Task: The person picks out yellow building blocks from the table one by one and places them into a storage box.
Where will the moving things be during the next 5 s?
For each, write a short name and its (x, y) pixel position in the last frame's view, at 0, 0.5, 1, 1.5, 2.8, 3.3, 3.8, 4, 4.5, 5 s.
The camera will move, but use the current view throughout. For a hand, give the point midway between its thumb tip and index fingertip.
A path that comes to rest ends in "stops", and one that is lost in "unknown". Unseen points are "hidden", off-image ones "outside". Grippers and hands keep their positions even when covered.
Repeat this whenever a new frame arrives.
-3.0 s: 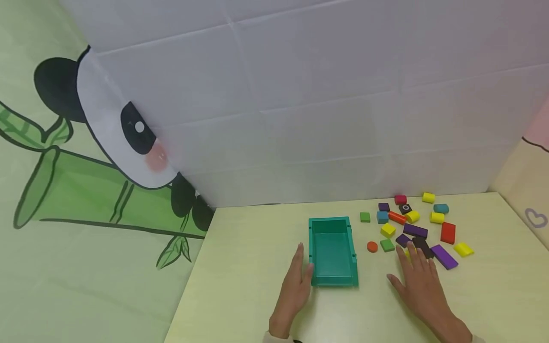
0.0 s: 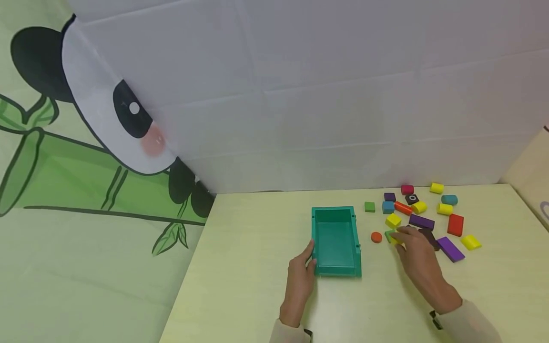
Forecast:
yellow cylinder block: (395, 240) (381, 238) (362, 238) (343, 243) (327, 255) stops
right hand: (384, 242) (371, 240) (352, 241) (333, 247) (316, 255) (313, 257) (311, 257) (310, 257) (311, 257) (315, 253)

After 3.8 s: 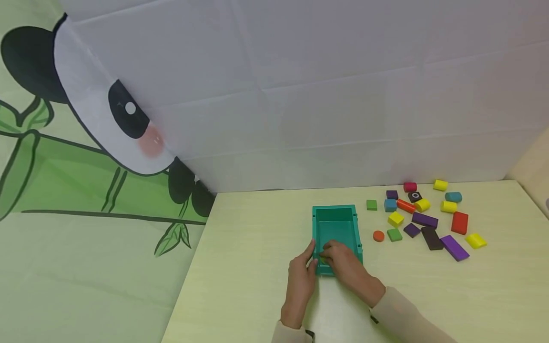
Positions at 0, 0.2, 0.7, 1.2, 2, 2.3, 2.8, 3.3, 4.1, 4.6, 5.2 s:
yellow cube block: (395, 219) (395, 219) (395, 219) (395, 219) (395, 219) (395, 219) (396, 219) (394, 220) (394, 220) (394, 218) (388, 205)
right hand: (313, 257) (313, 257) (313, 256) (318, 253) (359, 220) (373, 216) (380, 215) (382, 219) (384, 220) (384, 217) (377, 206)

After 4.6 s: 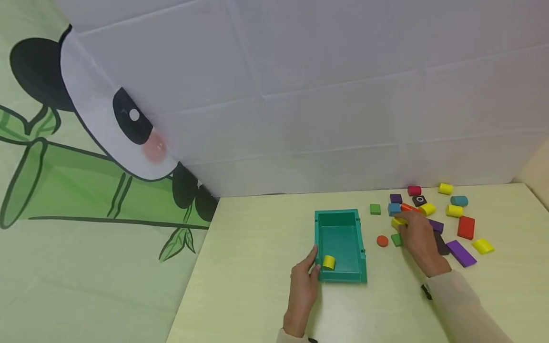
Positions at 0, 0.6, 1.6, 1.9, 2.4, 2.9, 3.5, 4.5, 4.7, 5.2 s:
yellow cube block: (398, 223) (391, 210) (367, 211) (359, 216) (346, 225) (337, 234) (333, 241) stops
right hand: (388, 221) (381, 210) (358, 212) (351, 216) (336, 227) (327, 236) (324, 240) stops

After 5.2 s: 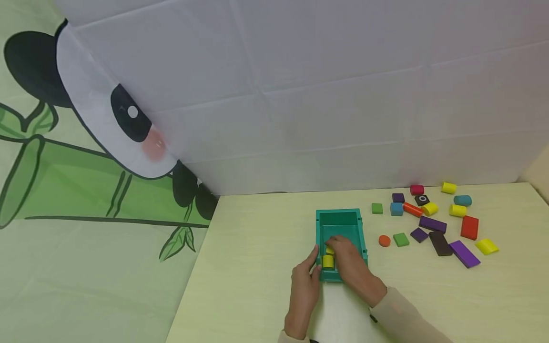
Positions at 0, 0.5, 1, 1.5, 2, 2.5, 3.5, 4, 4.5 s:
yellow rounded block: (431, 209) (431, 209) (431, 209) (431, 209) (431, 209) (430, 217) (427, 193) (427, 186) (432, 199)
right hand: (321, 246) (328, 238) (355, 221) (379, 215) (401, 211) (413, 211) (414, 193) (412, 189) (419, 201)

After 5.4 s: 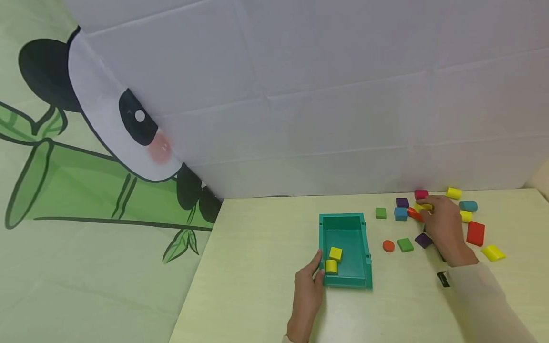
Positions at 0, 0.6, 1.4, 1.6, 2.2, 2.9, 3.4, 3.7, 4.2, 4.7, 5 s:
yellow rounded block: (422, 207) (401, 200) (371, 223) (362, 227) (344, 234) (336, 241) (334, 245) stops
right hand: (410, 207) (390, 201) (361, 223) (354, 226) (334, 234) (325, 240) stops

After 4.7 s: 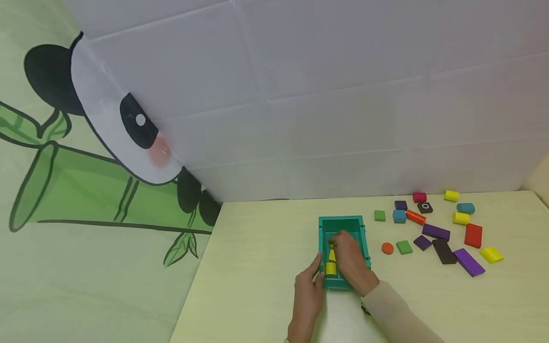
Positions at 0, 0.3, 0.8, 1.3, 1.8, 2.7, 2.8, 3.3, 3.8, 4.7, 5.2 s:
right hand: (324, 243) (324, 243) (324, 238) (341, 224) (369, 218) (428, 225) (436, 227) (465, 235) (480, 244) (481, 255) (483, 256)

